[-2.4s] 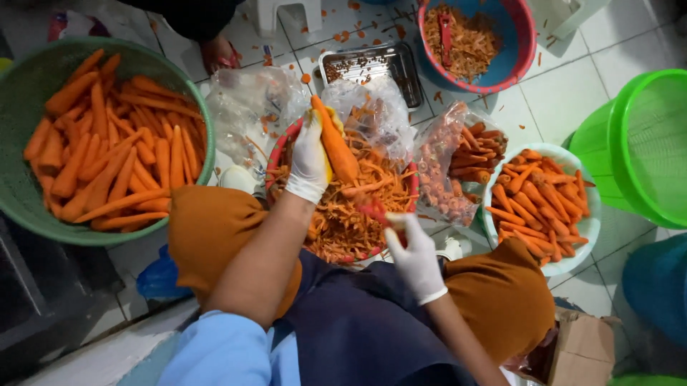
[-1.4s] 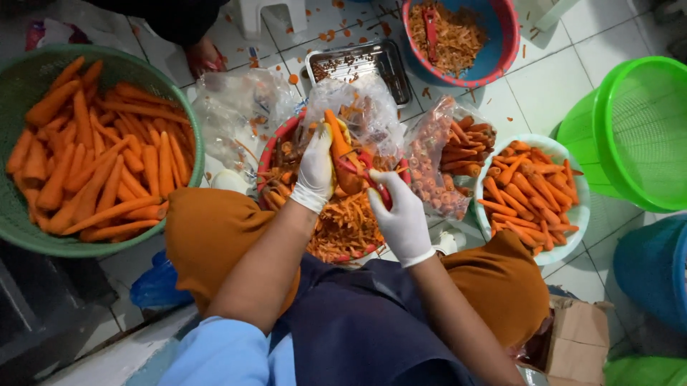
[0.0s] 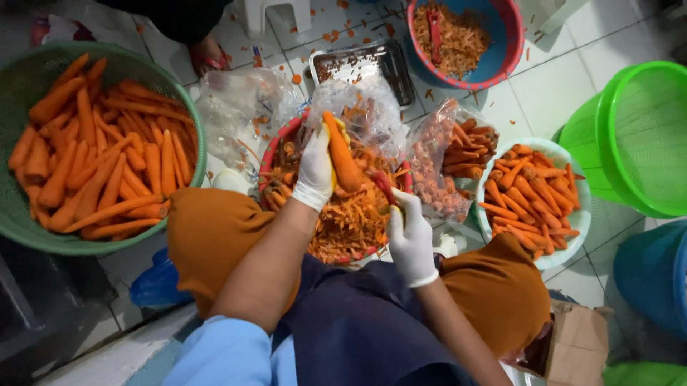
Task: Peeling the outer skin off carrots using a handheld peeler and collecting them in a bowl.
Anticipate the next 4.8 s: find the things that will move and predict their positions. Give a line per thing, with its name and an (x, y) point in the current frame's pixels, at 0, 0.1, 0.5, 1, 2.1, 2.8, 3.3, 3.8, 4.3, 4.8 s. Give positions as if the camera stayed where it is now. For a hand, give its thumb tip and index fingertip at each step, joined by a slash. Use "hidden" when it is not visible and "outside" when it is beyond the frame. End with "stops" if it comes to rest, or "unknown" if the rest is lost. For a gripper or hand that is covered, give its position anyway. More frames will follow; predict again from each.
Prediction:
red handheld peeler: (382, 186) (396, 191) (388, 183) (361, 194) (374, 183) (378, 194) (357, 221) (393, 200) (409, 201) (524, 203)
large thick carrot: (341, 153) (342, 155) (344, 159) (338, 160) (333, 156) (328, 156) (322, 154) (332, 153) (371, 186) (500, 192)
left hand: (323, 121)/(338, 126) (322, 121)/(338, 127) (321, 126)/(336, 133) (325, 129)/(331, 133) (313, 116)/(331, 127) (299, 115)/(319, 125) (300, 115)/(316, 125) (305, 117)/(322, 121) (354, 154)/(360, 148) (342, 139)/(353, 136)
right hand: (400, 209)/(398, 194) (406, 211)/(403, 192) (400, 204)/(396, 189) (374, 216)/(370, 201) (383, 203)/(382, 184) (393, 215)/(395, 199) (370, 234)/(369, 219) (394, 214)/(399, 189) (383, 207)/(389, 197) (506, 199)/(507, 202)

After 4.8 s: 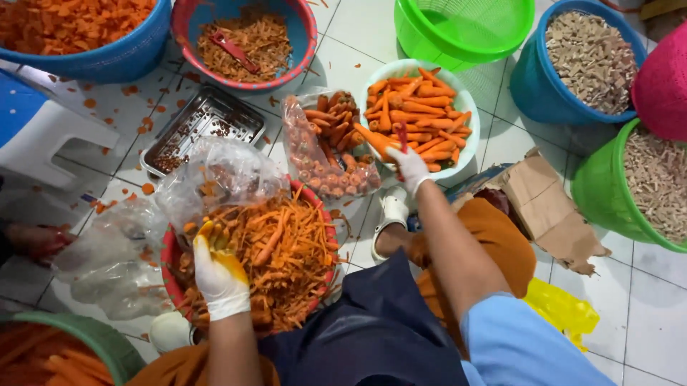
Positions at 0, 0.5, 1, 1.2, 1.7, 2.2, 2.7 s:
red handheld peeler: (401, 137) (436, 133) (441, 126) (443, 123) (326, 154) (309, 255) (304, 256)
large thick carrot: (379, 142) (411, 142) stops
left hand: (196, 236)/(205, 224) (204, 231)/(210, 219) (215, 241)/(212, 226) (202, 236)/(206, 227) (269, 250)/(253, 246) (274, 259)/(259, 250) (242, 239)/(234, 239)
right hand: (386, 146)/(391, 146) (430, 144)/(427, 146) (431, 168)/(425, 160) (413, 151)/(416, 158) (344, 172)/(332, 155) (323, 259)/(323, 247) (318, 257)/(318, 247)

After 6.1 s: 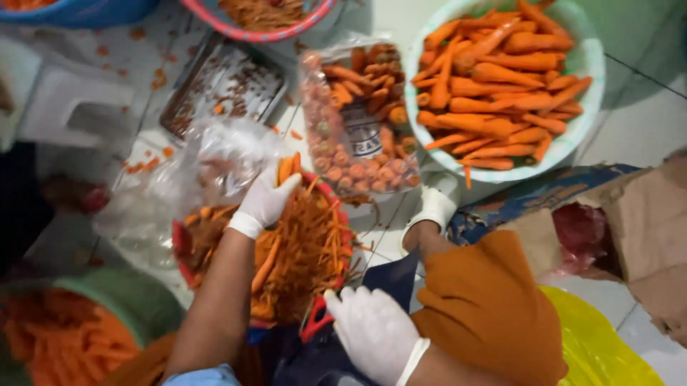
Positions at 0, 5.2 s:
left hand: (297, 177)/(293, 173) (380, 132)/(372, 123)

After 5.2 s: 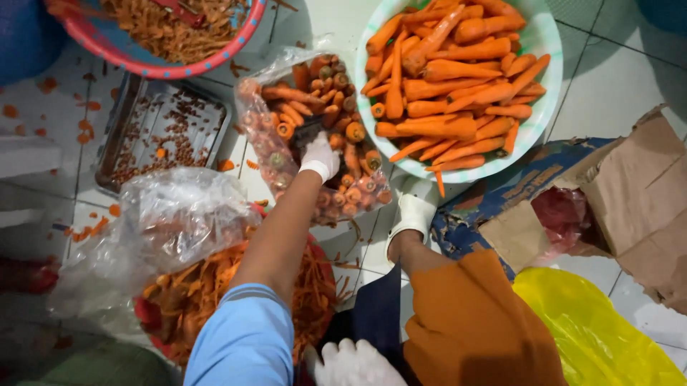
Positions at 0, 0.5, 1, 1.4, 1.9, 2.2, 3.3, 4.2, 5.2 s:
bunch of unpeeled carrots: (335, 145) (252, 203) (237, 301) (201, 285) (201, 285) (201, 285) (201, 285) hidden hidden
left hand: (338, 152)/(328, 143) (252, 207)/(240, 178) (232, 287)/(210, 264) (327, 212)/(330, 188) (321, 210)/(333, 189) (318, 213)/(321, 210) (330, 211)/(321, 210) (303, 157)/(305, 146) (329, 134)/(318, 113)

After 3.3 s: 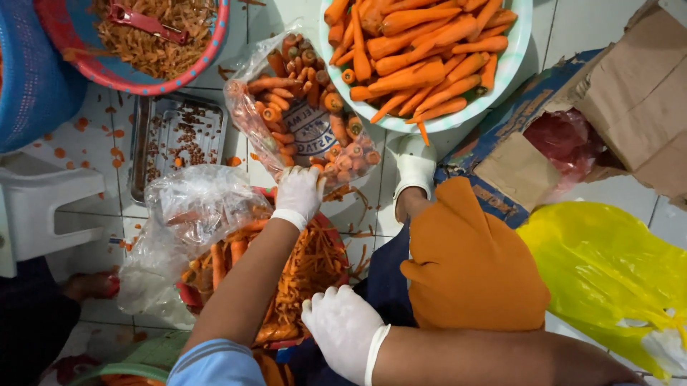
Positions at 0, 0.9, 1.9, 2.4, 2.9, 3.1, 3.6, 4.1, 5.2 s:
red handheld peeler: hidden hidden hidden hidden hidden hidden (292, 307) (308, 290) (253, 299)
long unpeeled carrot: hidden hidden hidden (311, 118) (303, 133) (275, 140) (197, 283) (220, 286) (183, 341)
left hand: (324, 177)/(316, 178) (291, 133)/(293, 123) (314, 108)/(298, 90) (313, 125)/(307, 113) (312, 137)/(307, 133) (264, 143)/(271, 139) (172, 303)/(187, 278) (210, 307)/(227, 294) (258, 321)/(249, 322)

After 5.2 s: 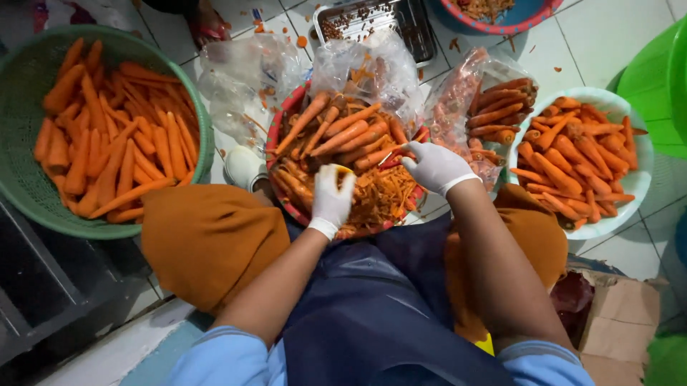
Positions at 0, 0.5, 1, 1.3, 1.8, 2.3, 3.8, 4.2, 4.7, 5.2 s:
red handheld peeler: (391, 160) (418, 168) (407, 161) (371, 158) (358, 177) (381, 200) (366, 210) (357, 174) (360, 223) (342, 166)
slender tapered carrot: hidden (343, 175) (339, 166) (324, 166) (337, 152) (319, 155) (316, 153) (322, 152) (306, 152) (316, 157)
left hand: (351, 177)/(343, 170) (328, 189)/(329, 174) (339, 148)/(330, 124) (309, 120)/(330, 115) (317, 122)/(346, 123) (275, 107)/(305, 98) (287, 119)/(309, 118) (295, 121)/(315, 117) (265, 119)/(293, 104) (277, 112)/(305, 106)
right hand: (404, 158)/(405, 151) (430, 168)/(427, 159) (423, 176)/(414, 147) (392, 183)/(385, 158) (372, 195)/(368, 174) (396, 218)/(393, 195) (379, 230)/(378, 212) (371, 195)/(370, 171) (375, 238)/(374, 223) (352, 190)/(350, 168)

